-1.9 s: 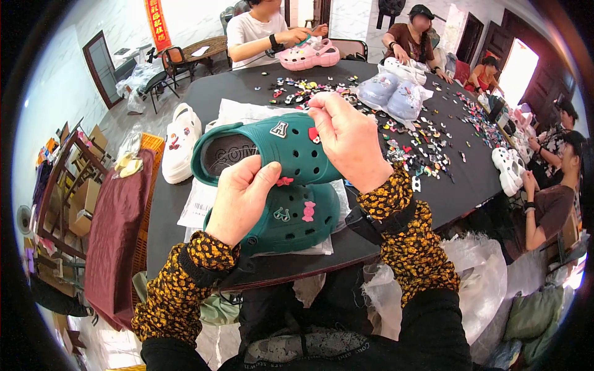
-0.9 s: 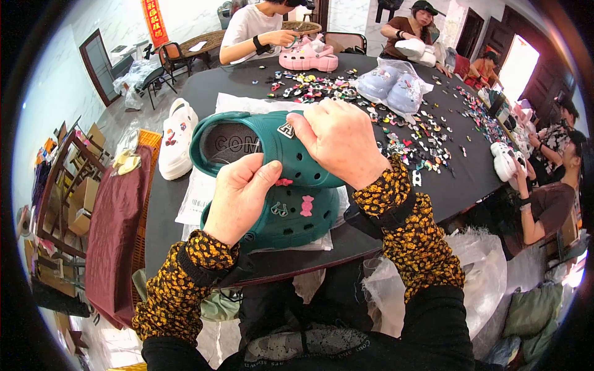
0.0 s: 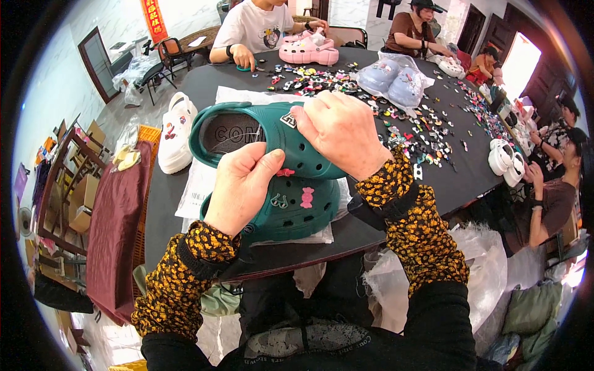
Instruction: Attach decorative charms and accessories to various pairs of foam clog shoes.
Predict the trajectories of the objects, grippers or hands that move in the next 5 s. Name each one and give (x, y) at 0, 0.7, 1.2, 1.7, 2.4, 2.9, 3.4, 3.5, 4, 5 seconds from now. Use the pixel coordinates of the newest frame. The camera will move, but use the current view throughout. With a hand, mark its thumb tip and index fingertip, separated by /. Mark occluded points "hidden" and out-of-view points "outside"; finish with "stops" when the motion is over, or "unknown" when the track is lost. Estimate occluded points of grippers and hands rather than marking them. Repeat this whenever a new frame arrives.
green clog with pink star charm: (271, 139) (268, 130) (264, 135) (260, 147) (261, 146) (254, 154) stops
left hand: (281, 154)/(267, 172) (258, 134)/(269, 130) (254, 148)/(246, 160) (243, 149)/(244, 152) (240, 166)/(243, 149) (253, 185)/(257, 179) (267, 184)/(269, 199) (267, 187)/(268, 202) (266, 205)/(266, 221) (272, 215)/(265, 231)
right hand: (297, 112)/(314, 117) (335, 90)/(340, 107) (346, 107)/(352, 119) (358, 129)/(364, 132) (350, 142)/(355, 140) (347, 145)/(351, 146) (322, 215)/(324, 184) (321, 220)/(323, 185) (327, 223)/(324, 192) (352, 138)/(354, 136)

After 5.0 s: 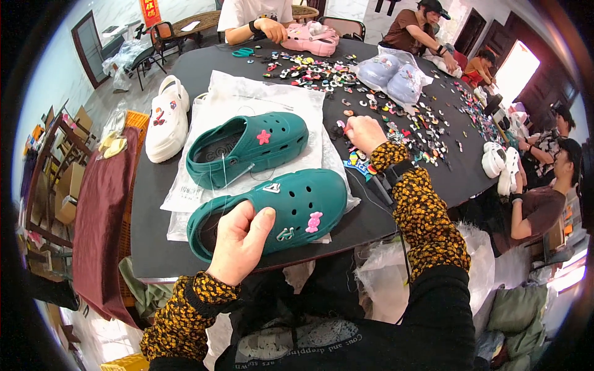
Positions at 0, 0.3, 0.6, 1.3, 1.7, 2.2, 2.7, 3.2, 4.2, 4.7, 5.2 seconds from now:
red heart charm: hidden hidden hidden (313, 179) (314, 186) (312, 191) (311, 185) (307, 179) stops
left hand: (269, 212)/(261, 229) (268, 211)/(250, 230) (269, 210)/(252, 229) (267, 209)/(259, 225) (265, 207)/(250, 228) (265, 203)/(249, 225) (266, 204)/(248, 227) (267, 202)/(253, 222) (276, 212)/(276, 212) (276, 213)/(265, 224) (269, 213)/(271, 210)
right hand: (348, 131)/(351, 129) (357, 124)/(354, 122) (358, 122)/(354, 122) (317, 172)/(312, 169) (316, 187)/(318, 179) (323, 204)/(319, 192) (324, 195)/(323, 187) (318, 189)/(319, 182) (324, 211)/(309, 186) (323, 212)/(307, 188) (361, 158)/(346, 151)

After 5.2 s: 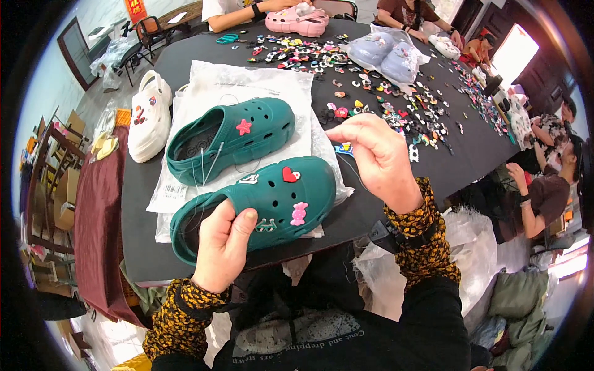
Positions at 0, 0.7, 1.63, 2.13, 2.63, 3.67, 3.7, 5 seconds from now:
right hand: (354, 145)/(336, 137) (375, 127)/(361, 121) (379, 125)/(365, 119) (389, 117)/(375, 110) (353, 101)/(343, 98) (341, 110)/(336, 106) (342, 110)/(336, 106) (340, 122)/(342, 119)

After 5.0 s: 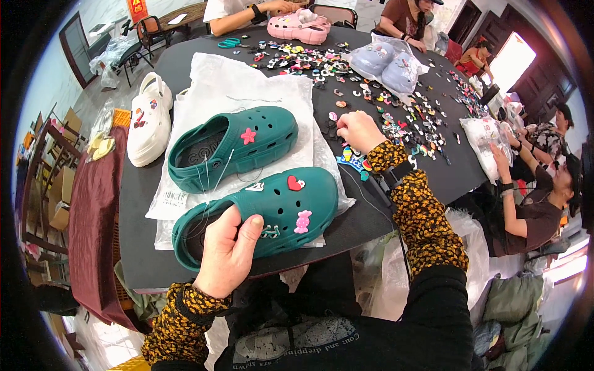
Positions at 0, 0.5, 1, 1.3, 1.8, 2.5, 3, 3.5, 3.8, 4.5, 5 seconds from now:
red heart charm: (295, 184) (292, 184) (292, 184) (291, 177) (288, 168) stops
small green and red charm: hidden (343, 121) (341, 123) (334, 113) (288, 115) (268, 113) (270, 113) (272, 119) (270, 118) (268, 124) (265, 129)
left hand: (257, 220)/(262, 210) (254, 219)/(259, 212) (257, 215)/(253, 223) (250, 217)/(250, 209) (212, 163)/(211, 141) (218, 178)/(229, 156) (224, 205)/(236, 162) (225, 212)/(235, 162) (225, 212)/(234, 160) (222, 212)/(236, 163) (216, 209)/(241, 169)
right hand: (339, 131)/(341, 129) (351, 123)/(342, 115) (346, 127)/(335, 116) (339, 118)/(326, 108) (293, 117)/(283, 110) (273, 113)/(270, 109) (276, 115)/(274, 112) (279, 123)/(275, 119) (278, 119)/(278, 117) (293, 134)/(271, 129) (290, 139)/(269, 133)

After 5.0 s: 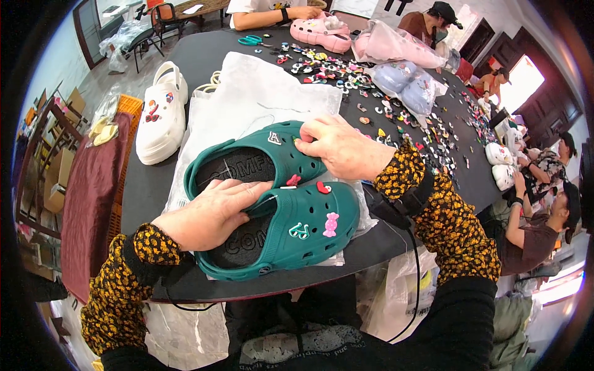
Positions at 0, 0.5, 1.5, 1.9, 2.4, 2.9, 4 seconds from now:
green clog with pink star charm: (260, 159) (260, 159) (249, 158) (262, 150) (274, 138) (381, 82) (415, 107)
green clog with pink candy charm: (278, 229) (278, 229) (272, 231) (278, 227) (287, 219) (380, 136) (408, 132)
small green and red charm: (297, 141) (294, 138) (285, 130) (296, 125) (327, 122) hidden hidden
translucent white plastic shoe bags: (258, 111) (258, 111) (258, 111) (258, 111) (258, 111) (270, 167) (270, 164)
left hand: (242, 222)/(273, 183) (235, 221)/(259, 176) (182, 183)/(181, 167) (185, 179)/(185, 167) (179, 195)/(180, 170) (176, 194)/(177, 170) (185, 197)/(194, 183)
right hand: (321, 155)/(301, 146) (309, 157)/(299, 146) (266, 216)/(244, 183) (266, 195)/(251, 170) (284, 179)/(275, 158) (397, 106)/(389, 90) (343, 172)/(356, 160)

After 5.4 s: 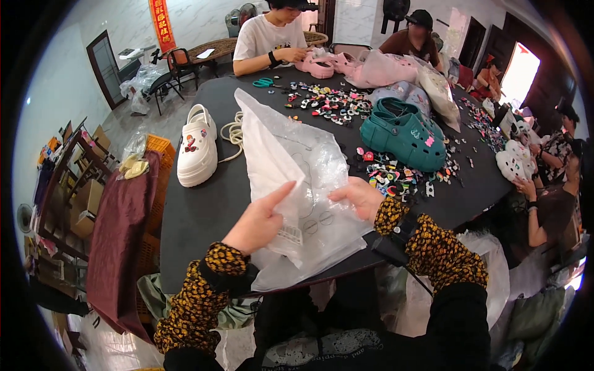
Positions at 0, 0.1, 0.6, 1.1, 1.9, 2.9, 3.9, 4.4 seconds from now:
translucent white plastic shoe bags: (297, 190) (296, 185) (338, 153) (481, 128) (478, 141) (466, 144) (504, 97) hidden
bagged pair of cream clogs: (440, 96) (440, 96) (440, 96) (440, 96) (440, 96) (440, 96) (440, 96) (453, 98)
left hand: (278, 218)/(293, 184) (288, 214)/(305, 184) (361, 243)/(375, 215) (306, 255)/(319, 235) (281, 260)/(282, 249) (280, 258)/(281, 248) (277, 268)/(279, 256) (280, 266)/(281, 256)
right hand: (330, 194)/(322, 185) (323, 191)/(315, 184) (369, 171)/(358, 157) (502, 137)/(499, 130) (496, 145)/(493, 145) (481, 138)/(482, 133) (433, 108)/(433, 103) (474, 114)/(468, 111)

